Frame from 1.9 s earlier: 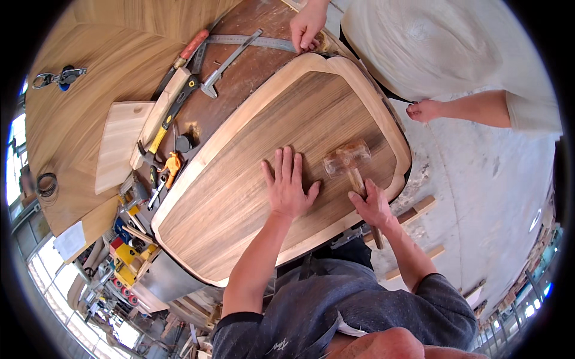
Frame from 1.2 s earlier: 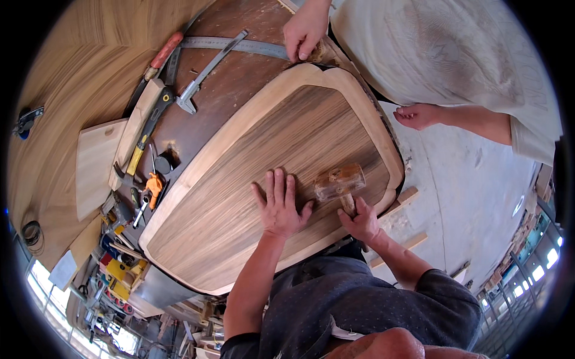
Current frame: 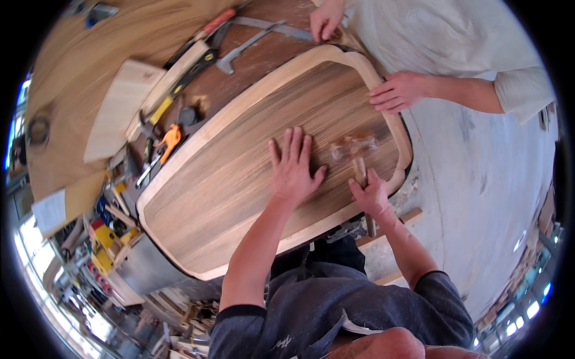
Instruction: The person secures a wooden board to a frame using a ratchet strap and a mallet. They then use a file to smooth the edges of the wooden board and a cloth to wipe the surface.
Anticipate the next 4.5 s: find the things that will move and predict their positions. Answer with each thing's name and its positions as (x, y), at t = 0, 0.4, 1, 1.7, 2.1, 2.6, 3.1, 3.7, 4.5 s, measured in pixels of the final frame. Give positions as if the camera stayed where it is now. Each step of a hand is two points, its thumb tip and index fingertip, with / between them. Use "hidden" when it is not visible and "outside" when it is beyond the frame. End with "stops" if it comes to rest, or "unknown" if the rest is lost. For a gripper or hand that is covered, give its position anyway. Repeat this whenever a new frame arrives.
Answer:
wooden mallet: (358, 162) (349, 157) (162, 183) (125, 158) stops
left hand: (323, 168)/(307, 136) (332, 218)/(315, 196) (197, 226)/(197, 226) (124, 192)/(114, 188) (301, 260)/(301, 244) (332, 223)/(327, 205) (322, 225)/(318, 206) (331, 202)/(327, 195) (306, 247)/(299, 236)
right hand: (353, 181)/(362, 179) (339, 174)/(344, 181) (249, 241)/(250, 234) (337, 258)/(336, 259) (344, 238)/(346, 233) (341, 220)/(345, 211) (342, 226)/(338, 221) (330, 248)/(324, 241) (281, 341)/(283, 334)

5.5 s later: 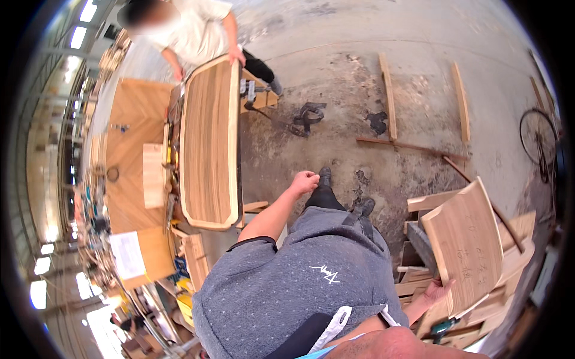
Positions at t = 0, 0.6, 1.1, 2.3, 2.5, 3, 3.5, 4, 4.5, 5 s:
curved wooden board with handwriting: (464, 247) (306, 98) (234, 95) (214, 105) (224, 105) (235, 89) (229, 80) (224, 79) (225, 76) (219, 72)
long metal file with green handle: (169, 116) (169, 116) (169, 116) (169, 116) (169, 116) (169, 116) (169, 116) (234, 87) (251, 59) (263, 45)
left hand: (319, 176)/(319, 177) (255, 125)/(266, 125) (211, 147)/(223, 146) (193, 153)/(200, 156) (200, 145)/(206, 150) (208, 119)/(212, 125) (220, 124)/(218, 129) (225, 117)/(220, 121) (215, 74)/(205, 78) (207, 74)/(202, 82)
right hand: (454, 280)/(453, 271) (348, 115)/(345, 110) (261, 91)/(259, 89) (248, 63)/(241, 79) (257, 65)/(251, 80) (262, 57)/(263, 65) (252, 72)/(258, 73) (231, 89)/(231, 84) (259, 63)/(263, 65) (266, 44)/(268, 49)

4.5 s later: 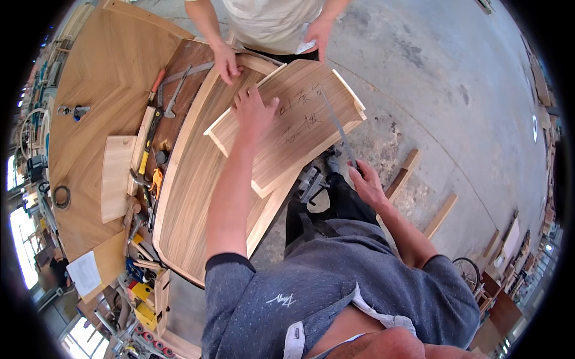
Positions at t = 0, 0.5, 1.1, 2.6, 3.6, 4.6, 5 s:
curved wooden board with handwriting: (289, 124) (283, 121) (234, 144) (230, 155) (226, 184) stops
long metal file with green handle: (341, 131) (363, 113) (354, 130) (329, 139) (278, 107) (273, 100) (266, 85)
left hand: (274, 99)/(253, 86) (263, 92)/(244, 90) (204, 128)/(187, 132) (211, 134)/(191, 139) (261, 137)/(242, 139) (259, 135)/(242, 138) (257, 134)/(239, 136)
right hand: (350, 170)/(348, 167) (376, 144)/(369, 142) (364, 155)/(357, 150) (350, 184)/(344, 176) (317, 161)/(304, 133) (315, 153)/(302, 129) (305, 134)/(293, 111)

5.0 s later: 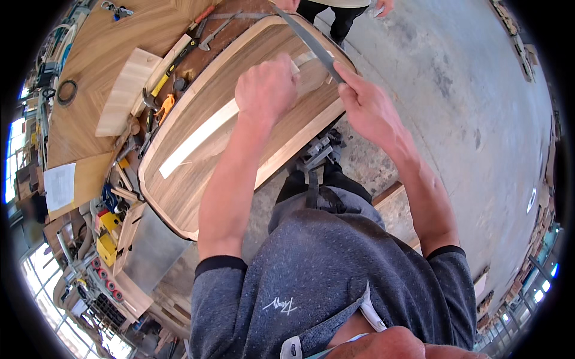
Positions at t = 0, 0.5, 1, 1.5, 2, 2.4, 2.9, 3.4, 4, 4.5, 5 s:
curved wooden board with handwriting: (245, 112) (248, 117) (250, 115) (249, 113) (249, 112) (250, 116) (252, 124) (245, 111) (252, 119) stops
long metal file with green handle: (314, 46) (313, 44) (313, 72) (311, 51) (311, 54) (318, 49) (319, 68) (316, 66) (319, 58) (320, 61) (321, 77)
left hand: (297, 78)/(280, 74) (300, 81)/(284, 79) (299, 82)/(283, 80) (301, 81)/(285, 77) (300, 79)/(285, 77) (301, 85)/(284, 83) (298, 88)/(292, 89) (299, 78)/(283, 74) (306, 86)/(289, 83) (303, 82)/(287, 79) (294, 85)/(287, 85)
right hand: (347, 88)/(340, 67) (341, 88)/(336, 63) (340, 121)/(336, 94) (335, 100)/(331, 76) (336, 102)/(334, 80) (339, 99)/(338, 79) (338, 120)/(338, 100) (338, 112)/(336, 92) (341, 101)/(340, 80) (342, 107)/(342, 86) (345, 126)/(343, 102)

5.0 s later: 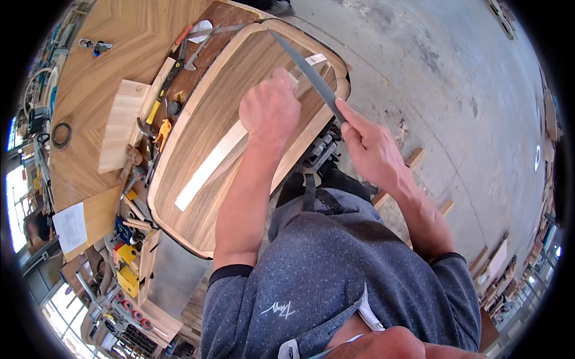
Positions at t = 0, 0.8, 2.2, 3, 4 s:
curved wooden board with handwriting: (250, 130) (245, 126) (242, 117) (244, 124) (239, 119)
long metal file with green handle: (313, 76) (306, 71) (308, 40) (303, 70) (297, 51)
left hand: (287, 89)/(280, 90) (289, 87)/(274, 88) (286, 79)/(269, 81) (287, 83)/(271, 86) (285, 77)/(268, 79)
right hand: (345, 121)/(338, 97) (340, 115)/(333, 92) (343, 82)/(335, 62) (344, 108)/(333, 86) (340, 91)/(329, 72)

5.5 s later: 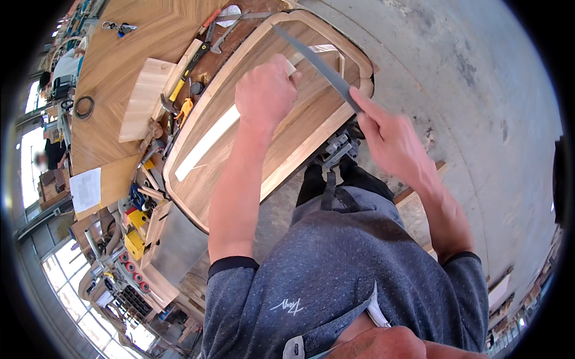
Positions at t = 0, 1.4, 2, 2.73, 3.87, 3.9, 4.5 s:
curved wooden board with handwriting: (252, 112) (253, 115) (282, 101) (266, 95) (299, 63) stops
long metal file with green handle: (324, 69) (322, 59) (376, 69) (365, 70) (351, 51) (350, 48) (331, 36)
left hand: (298, 76)/(278, 78) (300, 76)/(281, 78) (262, 36)/(259, 46) (252, 44)/(236, 53) (311, 62)/(293, 53) (311, 63)/(293, 54) (314, 62)/(298, 55)
right hand: (366, 118)/(356, 92) (361, 98)/(352, 76) (373, 94)/(374, 96) (356, 91)/(357, 92) (382, 90)/(367, 76) (380, 88)/(365, 75) (357, 64)/(341, 54)

